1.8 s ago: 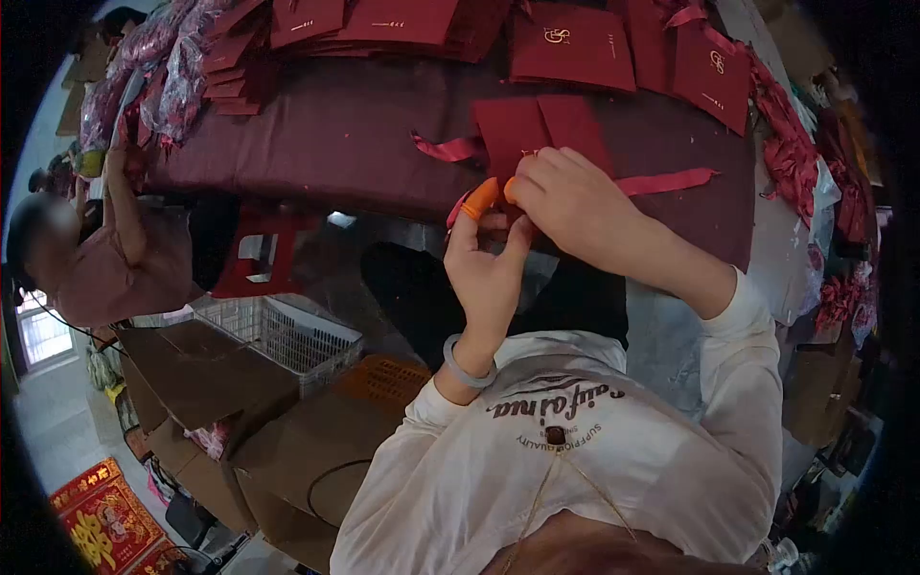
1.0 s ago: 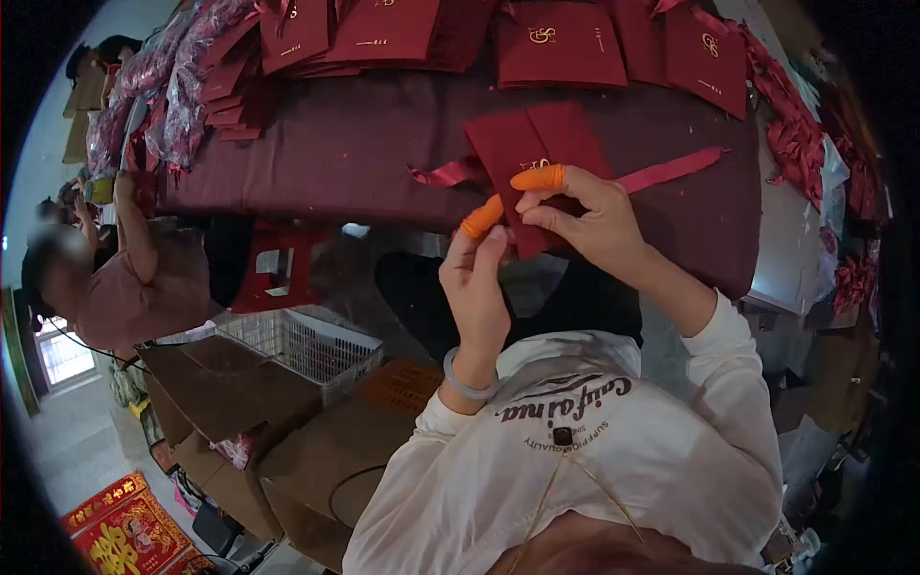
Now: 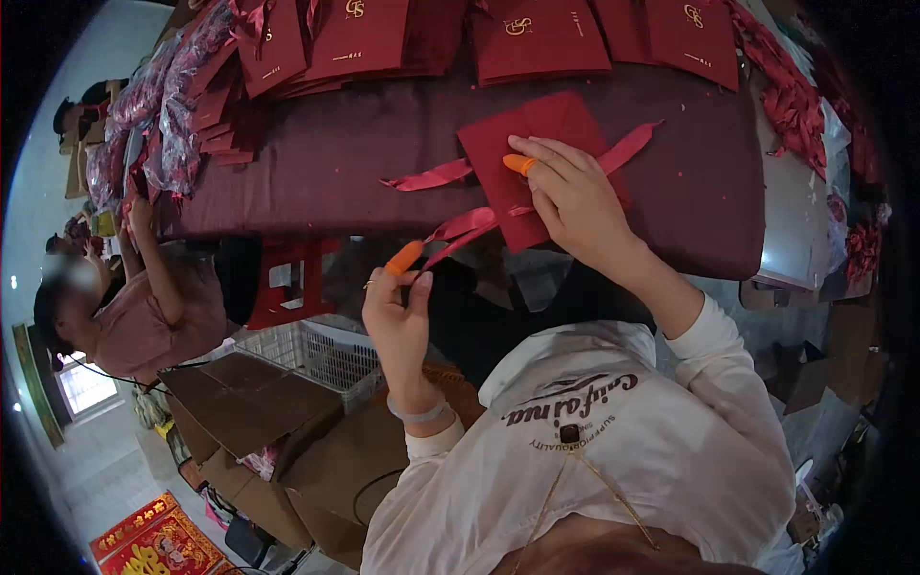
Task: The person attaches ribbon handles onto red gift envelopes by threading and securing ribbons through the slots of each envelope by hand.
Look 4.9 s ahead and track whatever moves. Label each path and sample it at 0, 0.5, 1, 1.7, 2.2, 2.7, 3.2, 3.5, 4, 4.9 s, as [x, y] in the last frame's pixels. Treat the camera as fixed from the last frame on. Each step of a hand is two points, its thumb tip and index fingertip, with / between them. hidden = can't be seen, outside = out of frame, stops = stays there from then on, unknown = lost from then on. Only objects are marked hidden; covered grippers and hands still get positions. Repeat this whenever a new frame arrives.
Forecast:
red gift envelope with gold logo: [539, 170] [541, 170] [552, 180] [550, 200] [553, 198] [548, 202] [549, 203] [553, 205] [555, 204] [544, 220]
red satin ribbon: [609, 161] [574, 178] [585, 182] [547, 219] [553, 214] [561, 205] [561, 206] [564, 205] [565, 204] hidden
left hand: [426, 276]/[414, 256] [482, 187]/[460, 181] [507, 196]/[470, 178] [499, 196]/[484, 174] [500, 192]/[489, 170] [494, 187]/[481, 170] [498, 187]/[487, 171] [498, 187]/[486, 170] [500, 188]/[488, 171] [504, 196]/[492, 171]
right hand: [539, 185]/[529, 171] [619, 142]/[652, 147] [643, 123]/[630, 118] [522, 162]/[506, 138] [532, 143]/[523, 137] [538, 137]/[531, 137] [544, 132]/[533, 132] [547, 134]/[538, 135] [549, 141]/[539, 134] [527, 183]/[524, 173]

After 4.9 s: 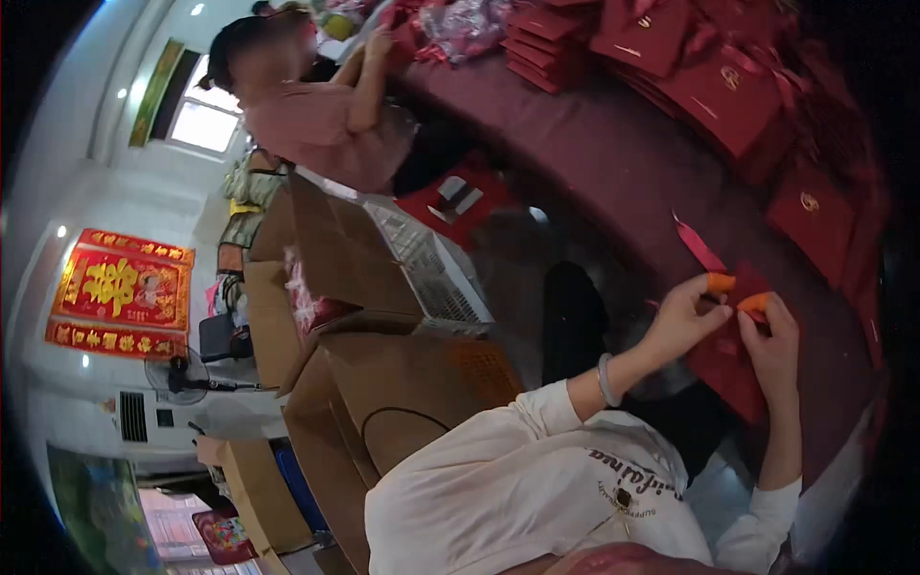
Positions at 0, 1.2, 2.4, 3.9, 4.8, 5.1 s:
right hand: [745, 316]/[748, 308] [750, 312]/[751, 302] [753, 297]/[755, 292] [750, 292]/[753, 292] [755, 295]/[757, 289] [766, 292]/[757, 288]

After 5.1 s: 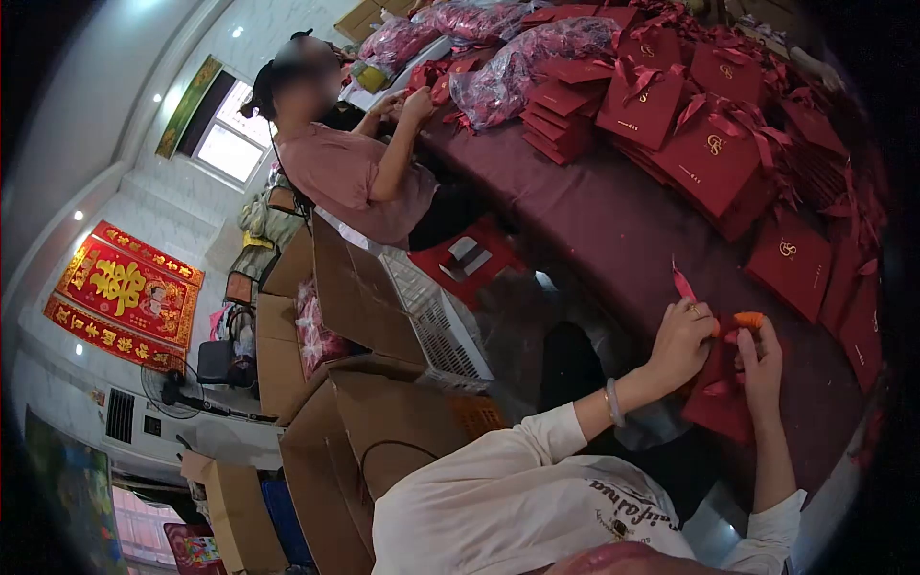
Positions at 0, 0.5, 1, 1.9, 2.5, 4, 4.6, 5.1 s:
red gift envelope with gold logo: [724, 384] [722, 390] [723, 391] [713, 400] [718, 394] [726, 383] stops
red satin ribbon: [719, 388] [722, 398] [724, 399] [715, 395] [707, 402] [707, 379] [700, 382] [707, 373]
left hand: [702, 343]/[711, 333] [693, 363]/[698, 354] [690, 371]/[689, 363] [642, 390]/[642, 386] [672, 408]/[665, 405] [661, 370]/[660, 349] [655, 349]/[648, 341] [683, 407]/[704, 399]
right hand: [743, 333]/[736, 330] [752, 328]/[735, 330] [757, 324]/[740, 327] [753, 326]/[734, 327] [708, 370]/[712, 345] [724, 391]/[713, 349] [721, 392]/[714, 345] [722, 385]/[716, 343]

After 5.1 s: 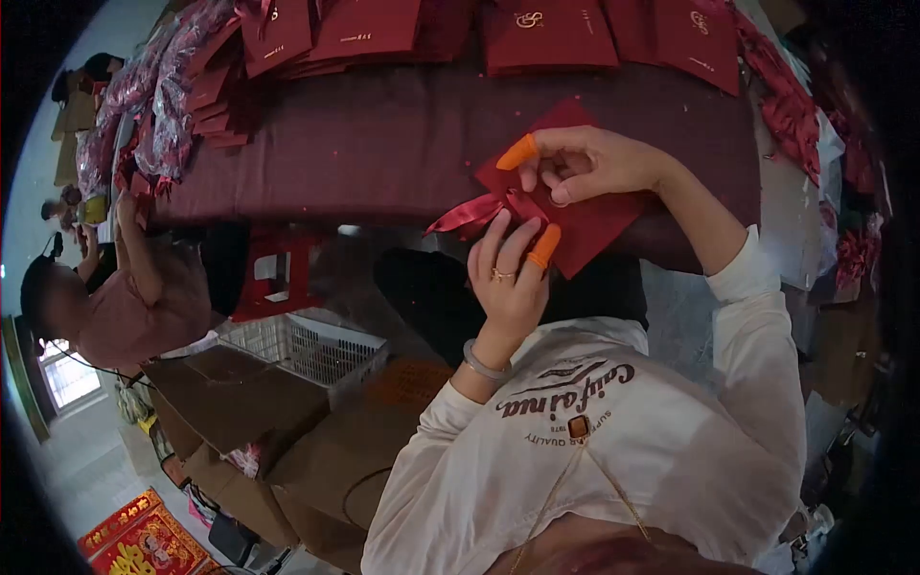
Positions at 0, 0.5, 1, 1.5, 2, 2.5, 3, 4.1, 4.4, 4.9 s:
red gift envelope with gold logo: [566, 194] [676, 48] [726, 35] stops
red satin ribbon: [526, 207] [658, 14] hidden hidden hidden hidden hidden hidden hidden hidden
red gift envelope with gold logo: [549, 33] [549, 33] [570, 21] [607, 164] [587, 172] [586, 162] [586, 163] [570, 153] [563, 157] [565, 161]
red satin ribbon: hidden hidden hidden [786, 144] [717, 198] [713, 198] [698, 196] [686, 192] [687, 185] [684, 183]
left hand: [534, 254]/[549, 231] [518, 202]/[476, 174] [554, 70]/[559, 25] [610, 231]/[607, 198] [522, 229]/[501, 204] [581, 232]/[546, 185] [571, 229]/[529, 176] [565, 217]/[537, 183] stops
right hand: [555, 205]/[511, 168] [740, 92]/[760, 55] [776, 153]/[787, 136] [770, 155]/[772, 146] [587, 155]/[581, 144] [595, 153]/[587, 142] [577, 206]/[579, 191] [570, 210]/[555, 182] [573, 203]/[568, 183] [574, 202]/[571, 180]

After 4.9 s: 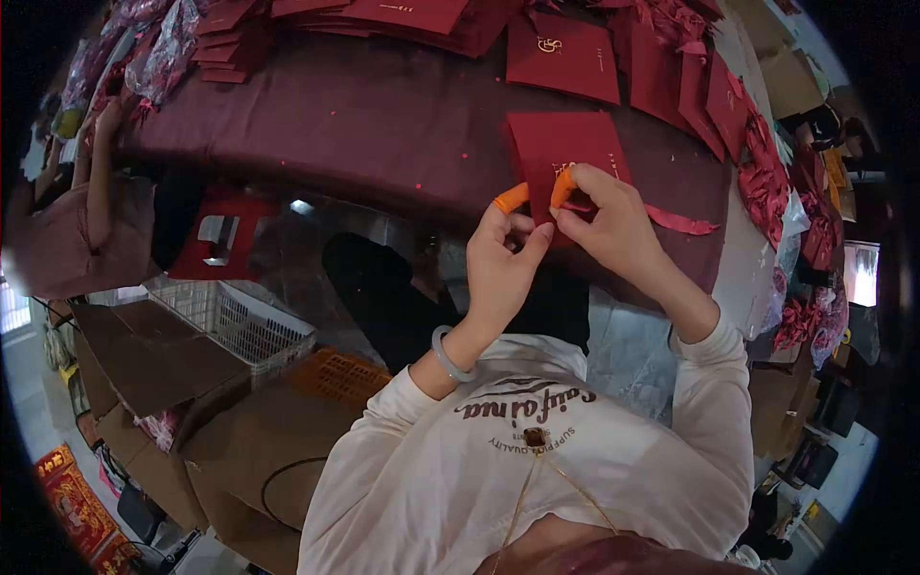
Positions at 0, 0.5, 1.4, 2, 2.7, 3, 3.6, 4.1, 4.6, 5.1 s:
red gift envelope with gold logo: [569, 172] [571, 173] [565, 174] [558, 176] [552, 178] [557, 177] [568, 184] [570, 191] stops
red satin ribbon: [664, 218] [696, 222] [665, 209] [657, 203] [625, 197] [567, 217] [589, 207] [567, 223] [561, 225] [560, 228]
left hand: [547, 230]/[527, 193] [545, 231]/[529, 193] [536, 232]/[530, 192] [517, 235]/[525, 215] [444, 256]/[438, 220] [429, 257]/[414, 229] [528, 187]/[504, 157] [527, 185]/[513, 154] [529, 187]/[515, 154] [524, 195]/[510, 153]
right hand: [562, 213]/[564, 193] [570, 227]/[566, 215] [572, 222]/[561, 204] [571, 226]/[553, 191] [549, 243]/[539, 185] [574, 228]/[574, 188] [658, 161]/[660, 154] [562, 158]/[561, 146] [545, 162]/[550, 149] [549, 162]/[555, 156]

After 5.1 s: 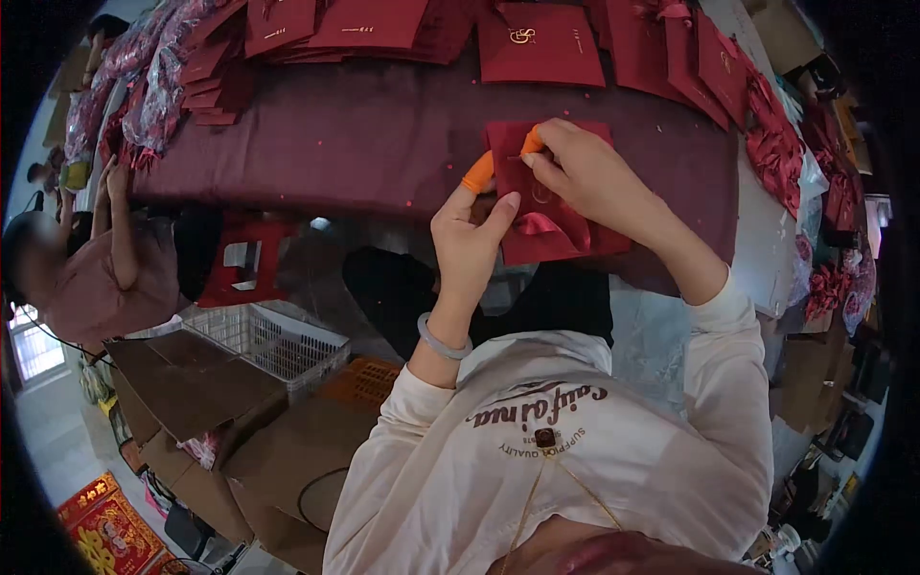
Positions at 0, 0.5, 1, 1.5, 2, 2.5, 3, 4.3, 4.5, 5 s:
red gift envelope with gold logo: [555, 191] [551, 189] [547, 187] [554, 190] [557, 195] [556, 195] [551, 190] [550, 216] [549, 218] [561, 219]
red satin ribbon: [553, 227] [550, 226] [546, 222] [545, 222] [547, 222] [547, 223] [541, 219] [549, 205] [528, 209] [536, 228]
left hand: [513, 198]/[493, 157] [511, 195]/[488, 153] [509, 197]/[488, 150] [512, 200]/[488, 155] [515, 203]/[493, 159] [514, 201]/[486, 156] [513, 198]/[486, 152] [444, 234]/[434, 231] [446, 262]/[431, 262] [484, 286]/[480, 265]
right hand: [532, 162]/[539, 153] [521, 160]/[523, 145] [514, 154]/[520, 141] [525, 170]/[515, 151] [520, 179]/[510, 160] [514, 169]/[505, 150] [510, 164]/[511, 147] [534, 127]/[512, 142] [525, 141]/[512, 152] [539, 211]/[518, 191]

